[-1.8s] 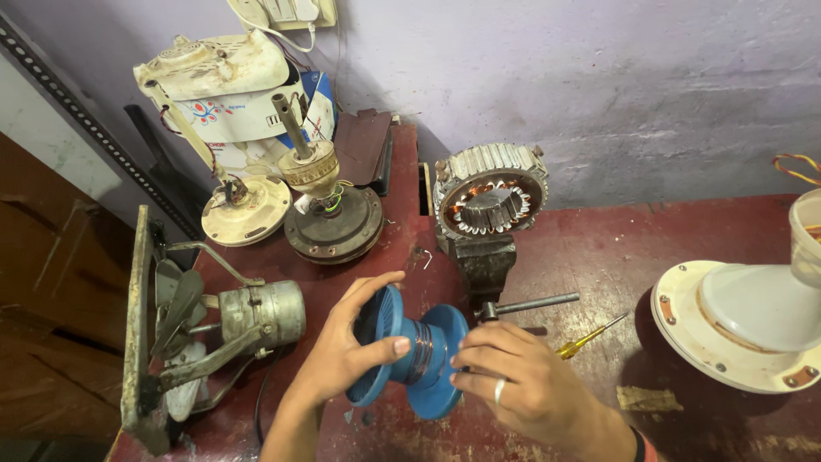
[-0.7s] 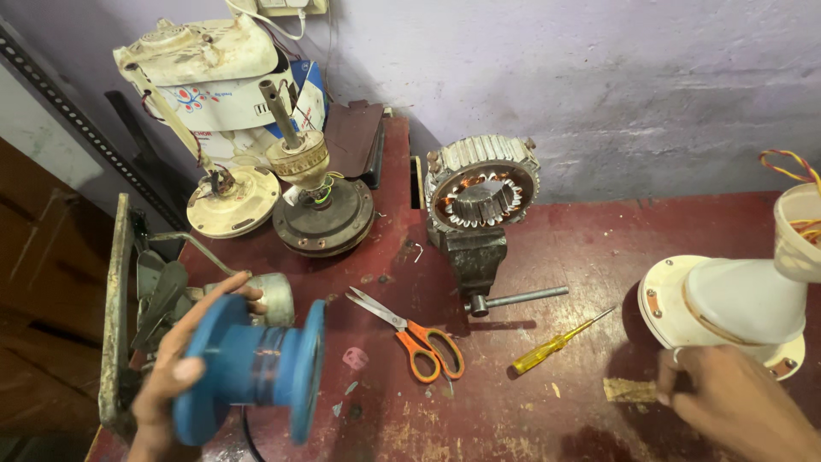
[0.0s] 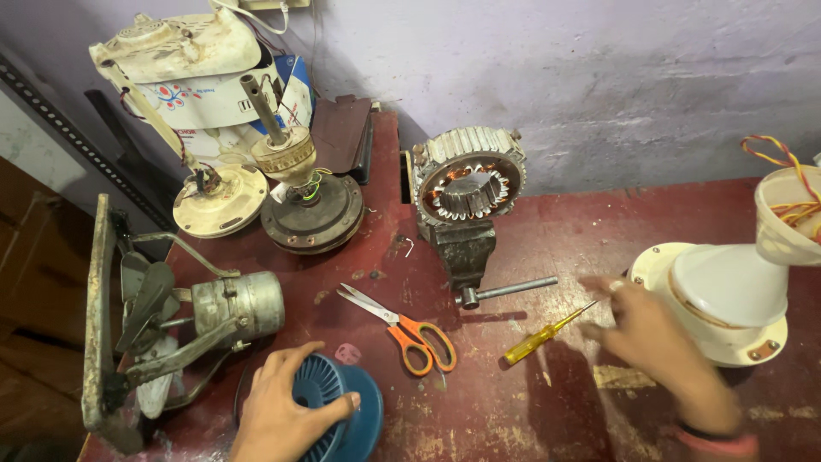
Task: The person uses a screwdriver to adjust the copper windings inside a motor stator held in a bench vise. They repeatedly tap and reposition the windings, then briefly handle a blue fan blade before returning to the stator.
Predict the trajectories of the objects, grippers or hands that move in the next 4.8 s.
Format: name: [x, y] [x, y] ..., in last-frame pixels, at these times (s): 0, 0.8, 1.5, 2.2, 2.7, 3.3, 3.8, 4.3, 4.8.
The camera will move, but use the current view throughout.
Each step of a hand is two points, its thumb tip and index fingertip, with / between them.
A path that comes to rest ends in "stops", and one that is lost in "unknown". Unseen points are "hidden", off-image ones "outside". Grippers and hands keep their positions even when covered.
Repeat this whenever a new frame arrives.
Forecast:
blue plastic wire spool: [321, 406] [312, 400] [291, 379] stops
left hand: [355, 401]/[318, 340] [346, 406]/[322, 345] [479, 269]/[481, 230] [491, 252]/[486, 220] [481, 251]/[483, 232] [397, 219]/[392, 210] [408, 165]/[431, 166] [412, 166]/[441, 165] [410, 161]/[446, 162]
right hand: [587, 338]/[589, 300] [581, 274]/[577, 271] [550, 311]/[552, 301] [528, 278]/[529, 271] [520, 202]/[542, 137] [498, 212]/[527, 174] [486, 217]/[493, 212] stops

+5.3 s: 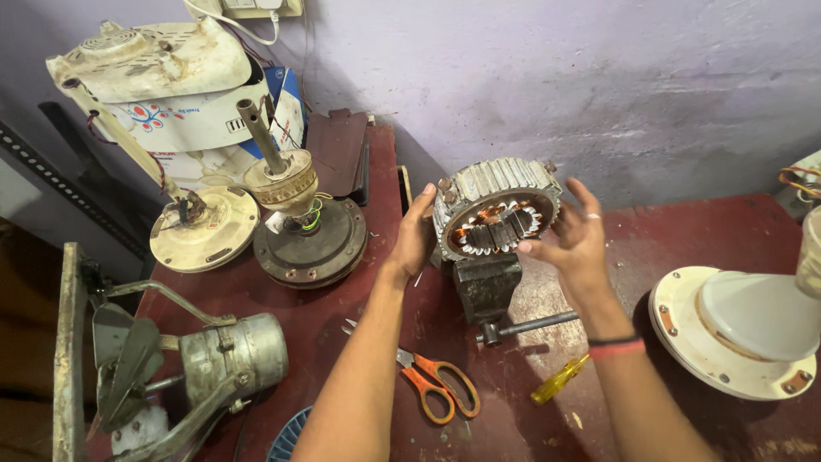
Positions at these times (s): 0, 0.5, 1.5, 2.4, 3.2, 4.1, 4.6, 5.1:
left hand: [430, 186]/[464, 187] [427, 190]/[458, 186] [428, 191]/[460, 185] [513, 293]/[529, 261] [515, 284]/[515, 261] [520, 281]/[521, 269] stops
right hand: [524, 243]/[562, 186] [509, 251]/[506, 204] [604, 317]/[591, 294] [539, 309]/[540, 299] [533, 270]/[532, 258] [534, 289]/[535, 274] [589, 324]/[591, 312] [589, 324]/[584, 313]

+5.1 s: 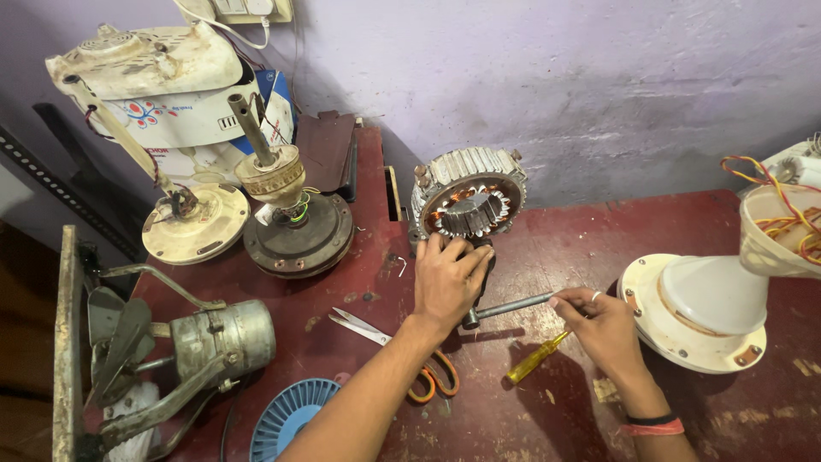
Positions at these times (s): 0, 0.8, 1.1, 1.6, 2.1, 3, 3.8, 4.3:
left hand: [490, 258]/[488, 250] [491, 257]/[488, 251] [488, 255]/[483, 252] [481, 250]/[473, 248] [472, 251]/[466, 248] [413, 166]/[450, 179] [414, 174]/[436, 175] [417, 174]/[445, 175]
right hand: [556, 304]/[554, 295] [542, 314]/[542, 302] [539, 264]/[547, 274] [511, 260]/[521, 219] [487, 231]/[493, 223] [477, 210]/[482, 203] [499, 241]/[505, 237] [492, 234]/[496, 233]

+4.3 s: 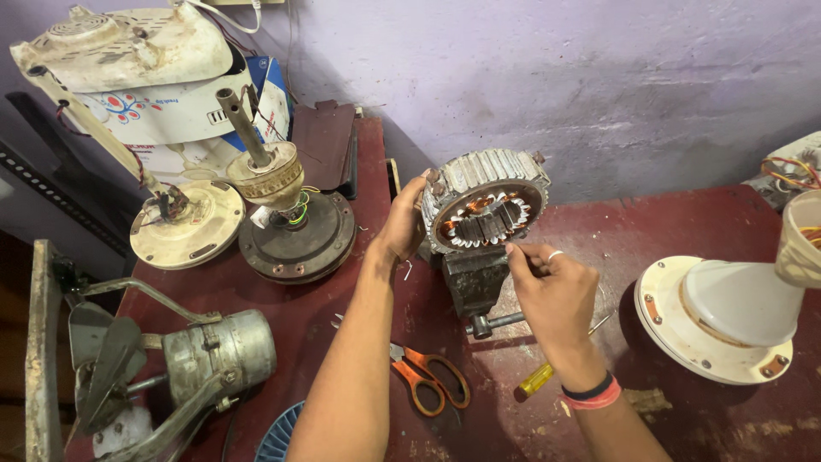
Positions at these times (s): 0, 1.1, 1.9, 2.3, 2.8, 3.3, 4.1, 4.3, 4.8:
left hand: [425, 174]/[455, 174] [423, 178]/[450, 175] [424, 177]/[453, 175] [424, 176]/[452, 176] [421, 177]/[450, 181] [422, 191]/[444, 179] [502, 250]/[452, 197] stops
right hand: [512, 244]/[516, 243] [516, 244]/[517, 250] [501, 237]/[547, 171] [502, 245]/[504, 196] [503, 240]/[496, 194] [506, 242]/[502, 195] [530, 257]/[545, 237] [534, 258]/[536, 259] [528, 271]/[540, 257]

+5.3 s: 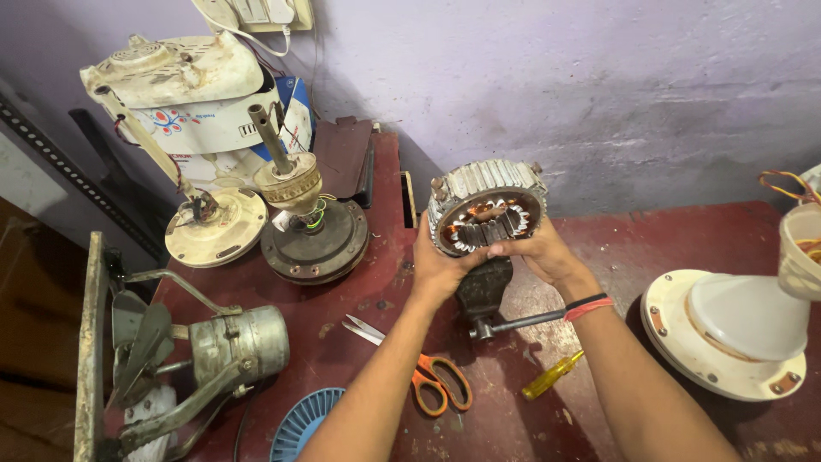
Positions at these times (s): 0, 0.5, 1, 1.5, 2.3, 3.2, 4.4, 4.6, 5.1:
left hand: [494, 249]/[454, 204] [494, 251]/[454, 206] [495, 251]/[454, 205] [463, 242]/[416, 216] [526, 287]/[531, 279] [505, 261]/[500, 256] [389, 377]/[375, 352] [380, 389]/[358, 361] [405, 382]/[401, 352]
right hand: [495, 251]/[493, 205] [501, 248]/[499, 207] [502, 249]/[502, 212] [506, 249]/[500, 212] [523, 234]/[505, 209] [509, 247]/[502, 214] [603, 374]/[606, 362] [591, 400]/[596, 392] [589, 393]/[597, 393]

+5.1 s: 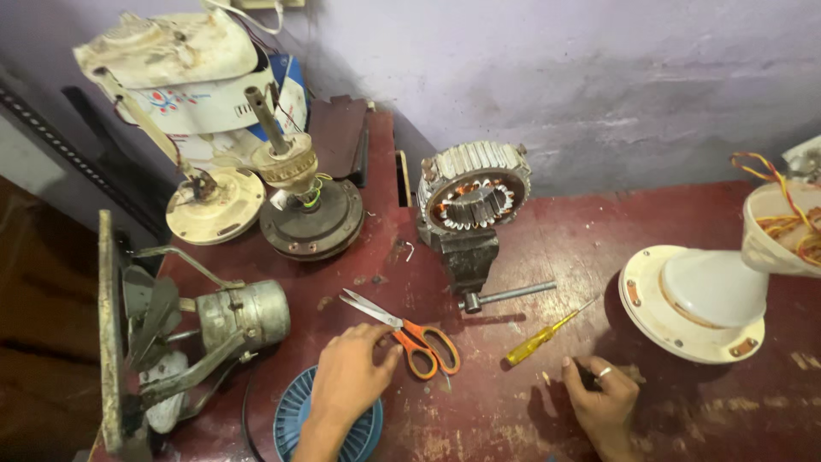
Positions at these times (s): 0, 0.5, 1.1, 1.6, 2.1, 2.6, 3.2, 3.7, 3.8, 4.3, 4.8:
left hand: [397, 352]/[394, 325] [390, 342]/[376, 317] [414, 310]/[402, 282] [504, 266]/[521, 236] [498, 255]/[508, 231] [488, 242]/[482, 224] [500, 245]/[498, 235] [503, 245]/[503, 234] [504, 247]/[504, 236] [477, 230]/[476, 225] [476, 231]/[476, 224]
right hand: [569, 360]/[576, 361] [555, 366]/[562, 369] [573, 315]/[574, 309] [516, 270]/[527, 236] [520, 257]/[520, 249] [494, 225]/[498, 215] [506, 217]/[522, 157] [495, 223]/[488, 189] [495, 223]/[488, 190] [492, 222]/[488, 186] [487, 226]/[486, 188]

